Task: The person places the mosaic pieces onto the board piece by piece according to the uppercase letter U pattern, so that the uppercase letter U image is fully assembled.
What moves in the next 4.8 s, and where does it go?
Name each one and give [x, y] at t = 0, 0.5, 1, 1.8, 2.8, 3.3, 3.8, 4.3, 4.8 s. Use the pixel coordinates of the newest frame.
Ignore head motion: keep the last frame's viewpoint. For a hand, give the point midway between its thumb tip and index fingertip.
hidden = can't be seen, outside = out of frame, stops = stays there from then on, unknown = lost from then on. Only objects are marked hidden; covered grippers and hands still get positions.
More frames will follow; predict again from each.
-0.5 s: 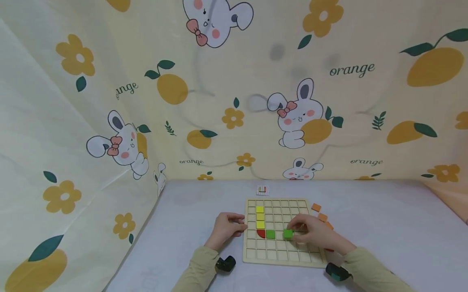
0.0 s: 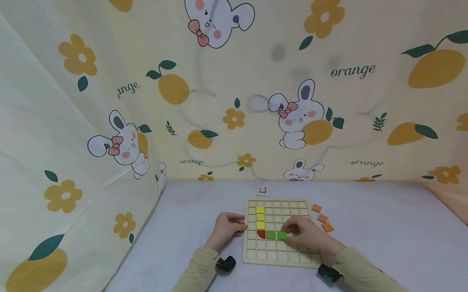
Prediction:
red quarter-circle tile: [328, 247] [328, 247] [328, 247] [328, 247] [331, 246] [332, 239] [307, 232] [291, 234] [289, 235]
right hand: [287, 234] [286, 234] [287, 233] [324, 239] [333, 247] [334, 240] [312, 229] [296, 231] [293, 231]

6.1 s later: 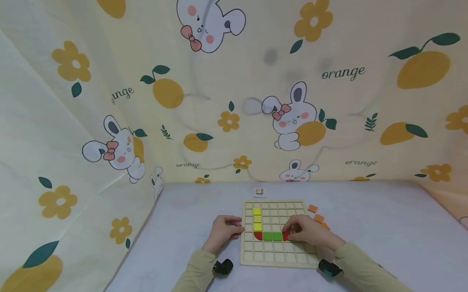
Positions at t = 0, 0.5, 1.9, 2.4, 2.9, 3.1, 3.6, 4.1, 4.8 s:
orange square tile: [325, 225] hidden [323, 229] [324, 230] [320, 228] [312, 224] [291, 231] [284, 231] [284, 228]
right hand: [288, 233] [298, 224] [325, 228] [327, 230] [324, 227] [316, 225] [294, 231] [289, 230] [288, 226]

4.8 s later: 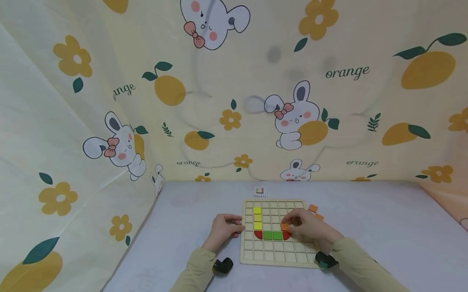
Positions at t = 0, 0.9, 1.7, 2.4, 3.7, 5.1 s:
orange square tile: [320, 217] hidden [319, 218] [321, 220] [287, 216] [285, 218]
right hand: [288, 226] [296, 220] [324, 217] [323, 219] [288, 215] [301, 203]

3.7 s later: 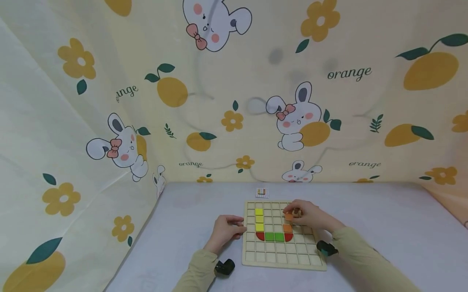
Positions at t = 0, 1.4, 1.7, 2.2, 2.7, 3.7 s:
orange square tile: [315, 209] [315, 209] [315, 209] [315, 207] [300, 205] [286, 212]
right hand: [290, 216] [303, 204] [314, 204] [319, 207] [302, 205] [289, 210]

